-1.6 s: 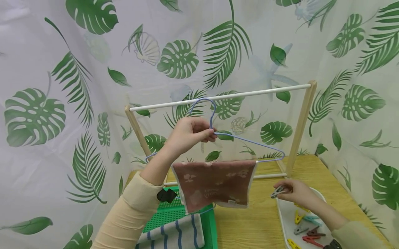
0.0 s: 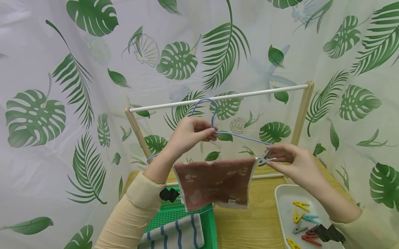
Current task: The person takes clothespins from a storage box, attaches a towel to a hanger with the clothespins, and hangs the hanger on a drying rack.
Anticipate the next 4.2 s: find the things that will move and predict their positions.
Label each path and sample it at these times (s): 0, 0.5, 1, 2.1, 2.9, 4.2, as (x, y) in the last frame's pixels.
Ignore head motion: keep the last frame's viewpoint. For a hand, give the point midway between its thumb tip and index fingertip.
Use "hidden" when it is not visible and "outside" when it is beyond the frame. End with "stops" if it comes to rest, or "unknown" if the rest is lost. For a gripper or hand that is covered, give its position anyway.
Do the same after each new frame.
right hand: (268, 153) (268, 152) (266, 154) (263, 158) (259, 153) (262, 152)

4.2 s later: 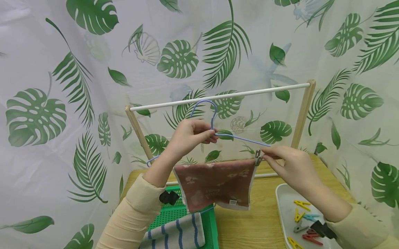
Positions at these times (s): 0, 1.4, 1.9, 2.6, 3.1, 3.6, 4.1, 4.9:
blue wire hanger: (216, 134) (198, 127) (184, 133) (162, 147) (152, 162) (155, 176) (156, 182) (165, 194)
pink flowered towel: (215, 184) (204, 187) (193, 191) (177, 204) (165, 218) (167, 228) (168, 230) (174, 231)
gray clothespin: (258, 157) (248, 151) (233, 156) (216, 170) (205, 187) (202, 199) (199, 204) (201, 215)
left hand: (220, 133) (204, 124) (191, 131) (170, 144) (162, 158) (164, 171) (166, 176) (173, 186)
right hand: (263, 151) (281, 144) (284, 149) (292, 156) (298, 163) (299, 173) (300, 183) (304, 200)

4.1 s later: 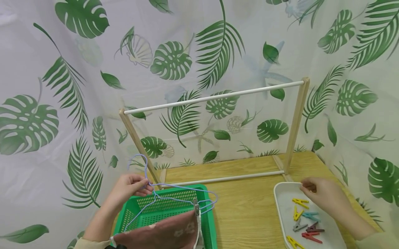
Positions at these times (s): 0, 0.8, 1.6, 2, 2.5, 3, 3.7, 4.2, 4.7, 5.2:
blue wire hanger: (152, 185) (162, 196) (162, 197) (161, 197) (161, 198) stops
pink flowered towel: (165, 234) (172, 234) (173, 235) (173, 234) (173, 234) (173, 233) stops
gray clothespin: (196, 206) (199, 217) stops
light blue clothespin: (310, 216) (310, 216) (310, 216) (307, 214) (307, 217) (308, 218) (307, 216) (307, 219) (306, 221) (305, 222)
left hand: (162, 178) (170, 189) (170, 190) (170, 190) (169, 191) (167, 190) (156, 187) (144, 193) (134, 197) unknown
right hand: (297, 181) (302, 198) (305, 208) (304, 211) (303, 214) (304, 216) (305, 211) (305, 213) stops

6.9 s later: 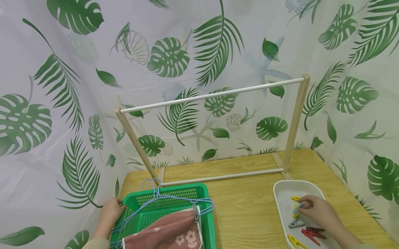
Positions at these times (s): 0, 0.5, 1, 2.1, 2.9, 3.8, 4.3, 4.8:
light blue clothespin: (299, 207) (291, 202) (279, 192) (260, 189) (251, 192) (248, 196) (248, 198) (250, 199)
right hand: (295, 200) (288, 193) (278, 184) (260, 183) (251, 186) (250, 189) stops

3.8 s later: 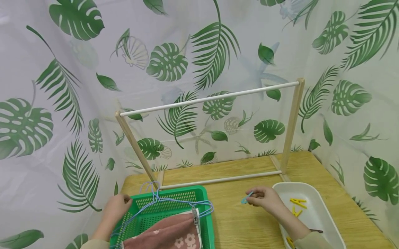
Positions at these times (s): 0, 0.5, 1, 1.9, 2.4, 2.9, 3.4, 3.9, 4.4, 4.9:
blue wire hanger: (156, 200) (156, 200) (156, 200) (156, 199) (156, 199) (156, 197) (153, 195) (153, 193) (154, 191) (156, 188)
light blue clothespin: (247, 198) (247, 199) (249, 201) (250, 202) (251, 202) (252, 202) (254, 202) (253, 202) (255, 202) (257, 201)
left hand: (143, 195) (151, 197) (155, 200) (159, 202) (158, 201) (157, 198) (155, 197) (156, 195) (157, 193) (158, 189)
right hand: (249, 191) (249, 192) (250, 193) (251, 194) (252, 195) (253, 194) (255, 194) stops

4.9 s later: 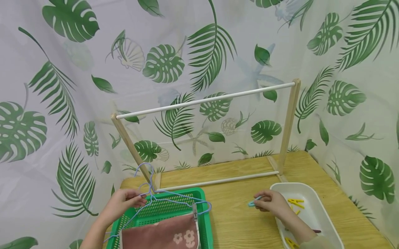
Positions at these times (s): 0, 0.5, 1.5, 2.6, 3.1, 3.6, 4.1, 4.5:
blue wire hanger: (153, 191) (152, 186) (150, 175) (152, 155) (151, 142) (162, 133) (180, 129) (187, 127)
pink flowered towel: (161, 234) (160, 231) (159, 225) (163, 211) (171, 198) (182, 188) (196, 186) (203, 185)
gray clothespin: (195, 211) (195, 202) (198, 192) (206, 173) (212, 158) (222, 148) (236, 147) (241, 144)
light blue clothespin: (255, 202) (255, 200) (257, 199) (258, 198) (260, 188) (261, 170) (260, 160) (255, 160)
left hand: (156, 191) (155, 186) (152, 178) (152, 158) (152, 148) (162, 140) (177, 136) (184, 133)
right hand: (255, 194) (256, 193) (259, 191) (260, 189) (261, 179) (264, 163) (263, 152) (258, 154)

